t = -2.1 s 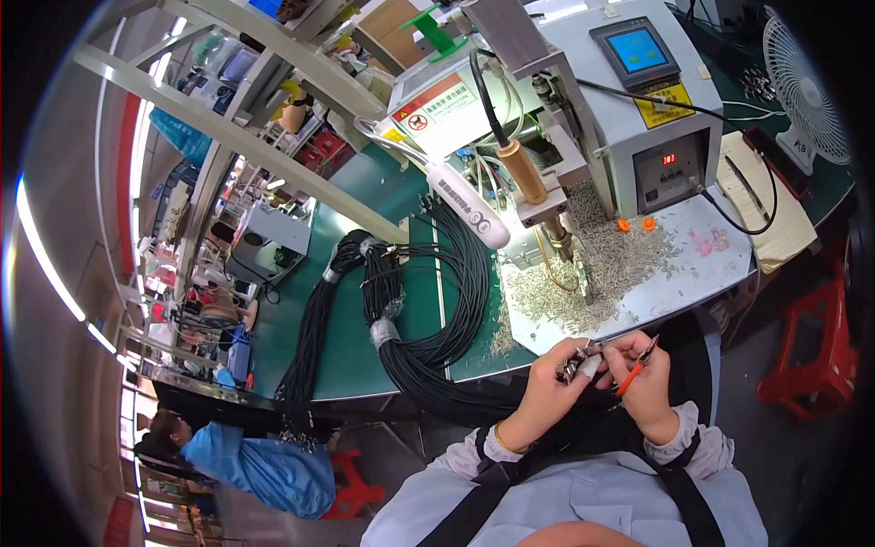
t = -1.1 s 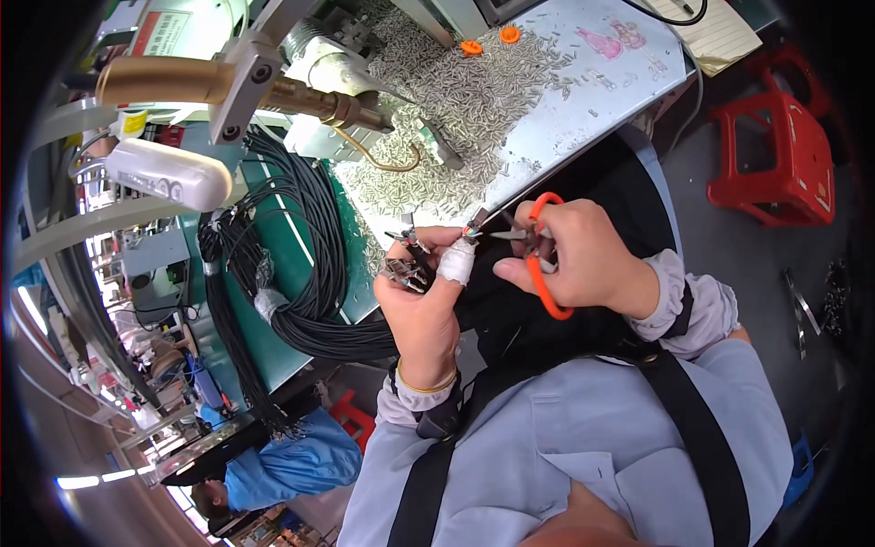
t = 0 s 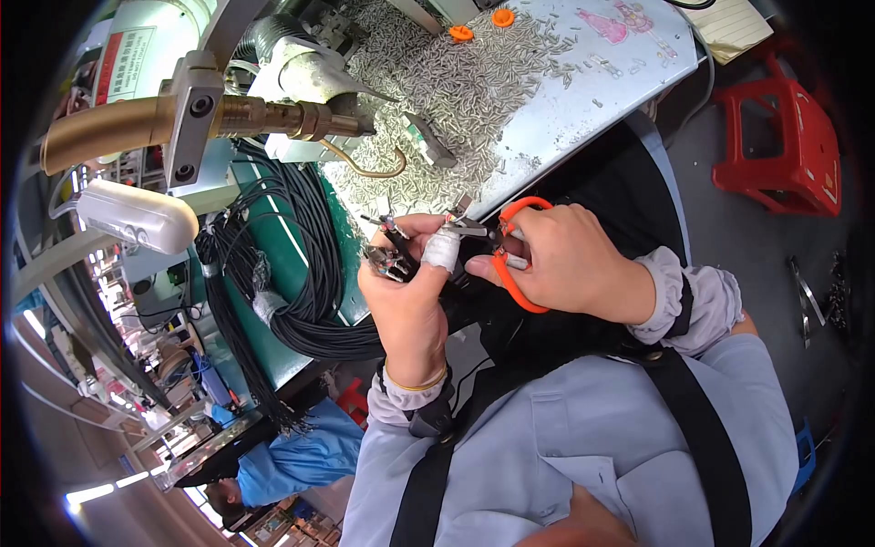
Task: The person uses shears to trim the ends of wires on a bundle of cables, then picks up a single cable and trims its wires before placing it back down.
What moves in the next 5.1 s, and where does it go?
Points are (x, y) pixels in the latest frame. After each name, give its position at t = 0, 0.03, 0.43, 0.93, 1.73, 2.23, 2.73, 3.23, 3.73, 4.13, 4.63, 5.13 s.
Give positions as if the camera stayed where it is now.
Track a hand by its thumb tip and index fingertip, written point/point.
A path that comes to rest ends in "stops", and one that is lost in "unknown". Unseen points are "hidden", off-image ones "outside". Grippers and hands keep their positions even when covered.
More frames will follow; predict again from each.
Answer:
orange-handled shears: (507, 246) (507, 246) (505, 255) (485, 119) (433, 110) (498, 140) (514, 264) (524, 264) (513, 261) (532, 231) (504, 251) (515, 171)
bunch of black cables with metal connectors: (396, 258) (396, 259) (399, 263) (402, 219) (399, 224) (415, 255) (407, 262) (406, 278) (413, 277) (401, 274) (404, 280) (411, 241)
left hand: (450, 240)/(433, 221) (450, 241)/(433, 221) (449, 243)/(433, 224) (390, 161)/(393, 154) (394, 162)/(391, 157) (420, 216)/(429, 198) (444, 262)/(450, 225) (453, 261)/(440, 238) (458, 251)/(437, 228) (451, 252)/(439, 233) (453, 255)/(435, 235) (398, 165)/(399, 160)
right hand: (479, 277)/(521, 246) (479, 277)/(522, 245) (482, 280)/(512, 263) (467, 135)/(475, 136) (430, 130)/(448, 133) (464, 176)/(474, 169) (482, 224)/(465, 204) (484, 235)/(478, 219) (483, 225)/(480, 215) (487, 236)/(497, 217) (483, 279)/(530, 251) (478, 188)/(498, 187)

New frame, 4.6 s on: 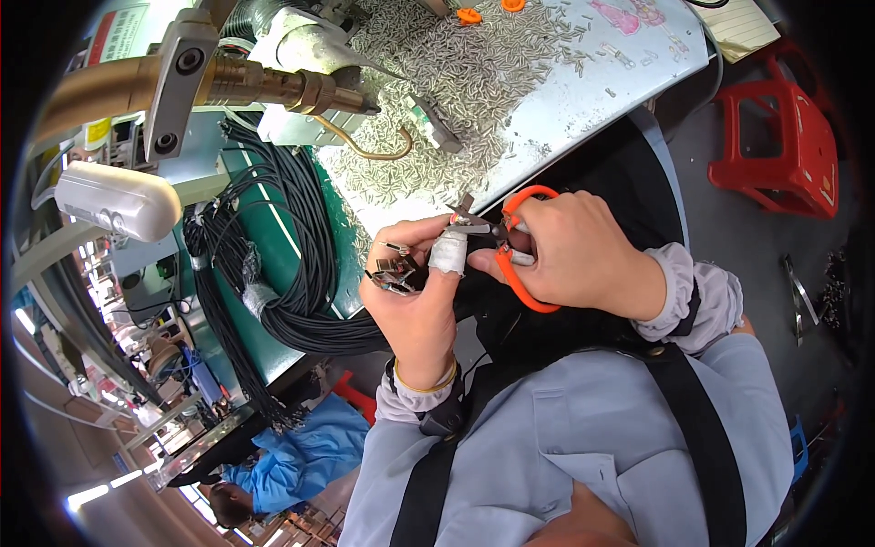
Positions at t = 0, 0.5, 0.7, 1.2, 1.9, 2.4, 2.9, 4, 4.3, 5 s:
orange-handled shears: (509, 241) (523, 157) (446, 89) (449, 94) (487, 131) (532, 200) (550, 248) (532, 201) (509, 240) (443, 92)
bunch of black cables with metal connectors: (405, 271) (411, 229) (405, 222) (404, 217) (394, 230) (420, 253) (421, 264) (412, 272) (407, 272) (408, 219)
left hand: (458, 244)/(438, 222) (399, 149)/(400, 144) (393, 140)/(392, 138) (394, 140)/(399, 144) (400, 205)/(417, 181) (456, 240)/(459, 220) (444, 258)/(438, 215) (460, 241)/(438, 217) (454, 240)/(434, 220) (390, 135)/(392, 135)
right hand: (486, 270)/(535, 241) (484, 173)/(504, 174) (433, 118)/(447, 123) (430, 109)/(455, 121) (442, 157)/(456, 168) (479, 210)/(486, 177) (494, 207)/(481, 192) (483, 218)/(500, 221) (487, 262)/(528, 242) (444, 112)/(459, 113)

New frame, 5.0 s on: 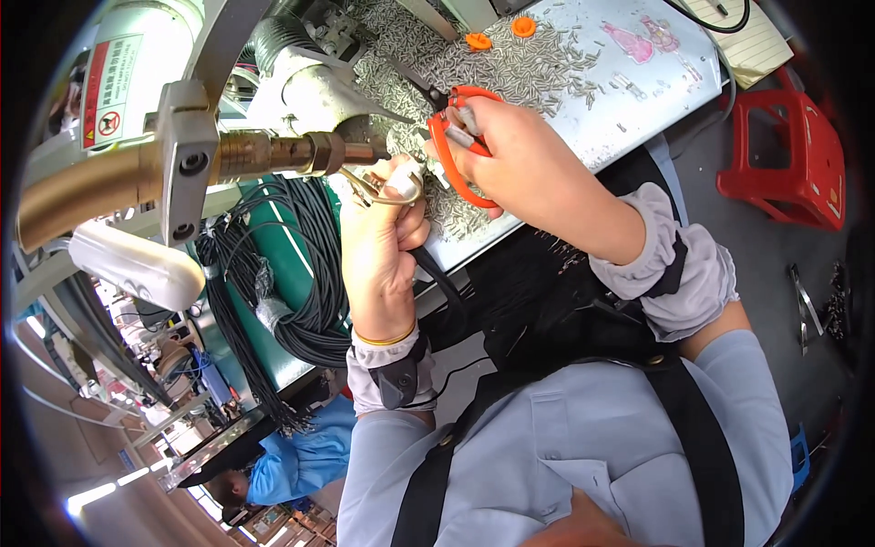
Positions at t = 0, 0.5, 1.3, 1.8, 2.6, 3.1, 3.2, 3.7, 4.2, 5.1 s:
orange-handled shears: (451, 123) (454, 135) (548, 205) (500, 222) (530, 305) (539, 258) (528, 263) (522, 248) (451, 122) (485, 145)
bunch of black cables with metal connectors: (417, 252) (415, 251) (415, 296) (434, 301) (419, 306) (419, 311) (413, 312) (395, 258) (417, 254) (409, 267)
left hand: (399, 168)/(401, 166) (395, 178)/(405, 178) (445, 273)/(445, 231) (473, 280)/(455, 246) (471, 285)/(457, 265) (461, 278)/(443, 261) (456, 280)/(438, 263) (435, 227)/(427, 217) (402, 172)/(410, 168) (405, 192)/(415, 181)
right hand: (452, 145)/(467, 145) (452, 157)/(469, 147) (483, 224)/(490, 234) (494, 241)/(483, 217) (503, 265)/(492, 258) (489, 265)/(504, 263) (498, 272)/(524, 266) (497, 271)/(533, 268) (443, 141)/(464, 150) (458, 165)/(485, 175)

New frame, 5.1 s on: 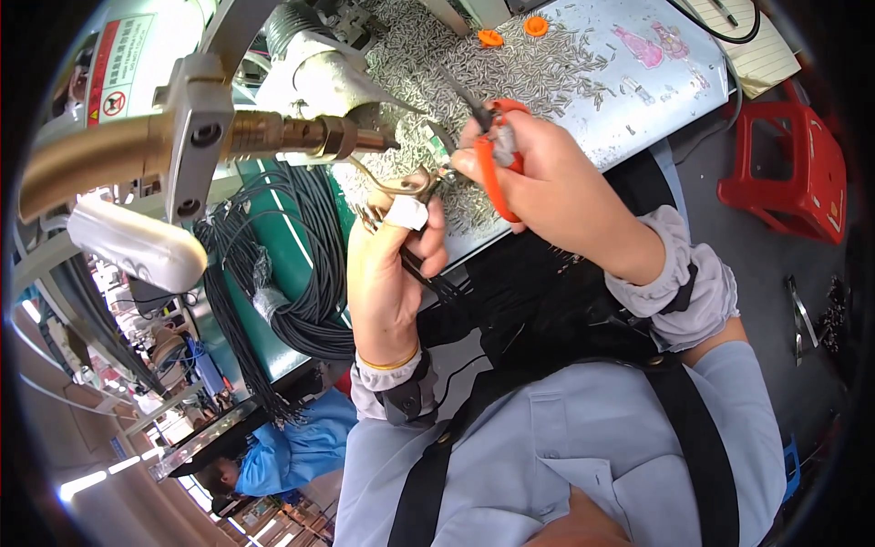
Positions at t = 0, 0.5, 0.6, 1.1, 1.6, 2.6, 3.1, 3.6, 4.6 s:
orange-handled shears: (494, 141) (487, 253) (493, 237) (543, 294) (530, 289) (555, 273) (539, 304) (538, 274) (461, 119)
bunch of black cables with metal connectors: (412, 260) (452, 299) (459, 299) (450, 293) (421, 302) (425, 304) (434, 309) (414, 301) (424, 251)
left hand: (410, 185)/(421, 174) (430, 248)/(482, 230) (436, 246)/(475, 229) (438, 284)/(467, 247) (470, 279)/(452, 251) (465, 281)/(456, 259) (481, 286)/(466, 257) (470, 279)/(456, 256) (410, 165)/(414, 161)
right hand: (466, 160)/(492, 171) (479, 252)/(490, 244) (476, 267)/(481, 256) (491, 246)/(491, 234) (498, 252)/(496, 244) (499, 259)/(500, 246) (519, 256)/(511, 255) (515, 292)/(539, 272) (458, 143)/(469, 144)

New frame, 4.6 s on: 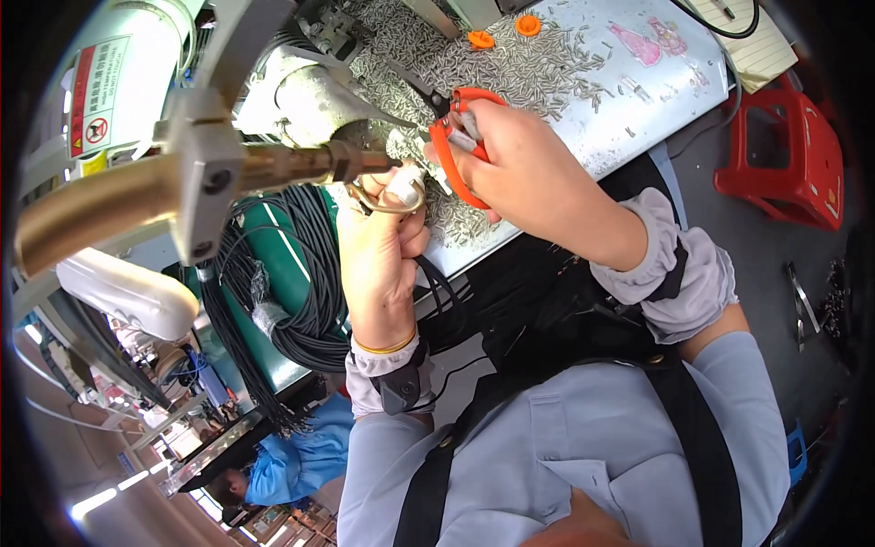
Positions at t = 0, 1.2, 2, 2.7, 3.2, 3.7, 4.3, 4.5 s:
orange-handled shears: (454, 127) (505, 206) (540, 287) (543, 267) (544, 318) (546, 323) (549, 321) (541, 273)
bunch of black cables with metal connectors: (422, 265) (462, 282) (416, 297) (412, 304) (419, 310) (422, 314) (422, 306) (413, 315)
left hand: (404, 178)/(407, 173) (473, 273)/(476, 246) (467, 286)/(448, 255) (460, 276)/(439, 254) (471, 296)/(451, 262) (478, 294)/(456, 270) (478, 291)/(457, 265) (466, 288)/(444, 269)
right hand: (451, 153)/(463, 153) (475, 253)/(475, 231) (499, 258)/(487, 243) (520, 263)/(522, 251) (512, 269)/(499, 251) (516, 279)/(498, 255) (502, 269)/(506, 258) (512, 295)/(543, 263)

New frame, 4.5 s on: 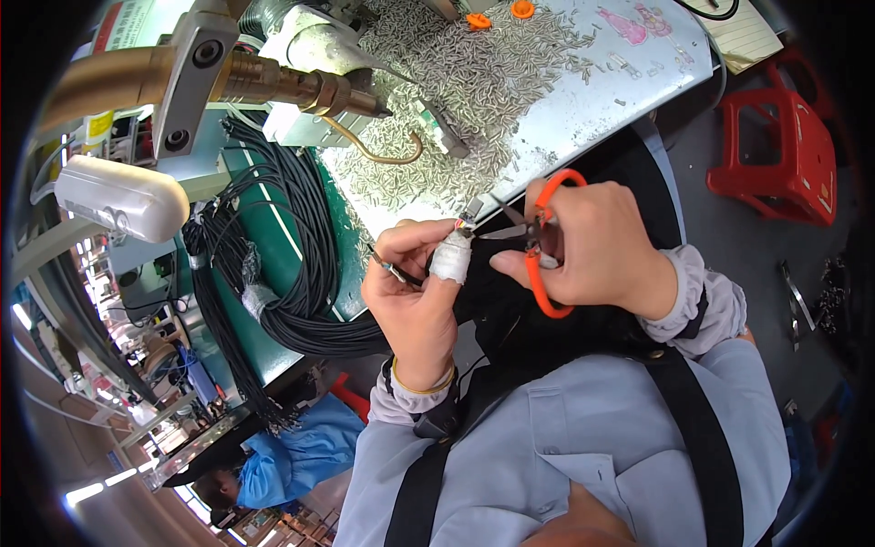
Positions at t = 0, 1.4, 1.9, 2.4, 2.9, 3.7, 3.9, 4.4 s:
orange-handled shears: (537, 238) (446, 101) (473, 119) (531, 219) (556, 320) (567, 280) (572, 264) (561, 284)
bunch of black cables with metal connectors: (406, 276) (410, 224) (428, 254) (482, 262) (492, 294) (488, 289) (487, 271) (496, 277)
left hand: (461, 249)/(439, 227) (391, 149)/(398, 149) (402, 175)/(405, 169) (501, 256)/(505, 234) (489, 286)/(497, 252) (498, 279)/(488, 249) (495, 275)/(487, 240) (501, 276)/(480, 244)
right hand: (508, 261)/(539, 227) (438, 117)/(466, 118) (447, 140)/(471, 139) (515, 238)/(513, 211) (524, 286)/(513, 282) (531, 271)/(523, 256) (538, 245)/(523, 235) (531, 247)/(532, 244)

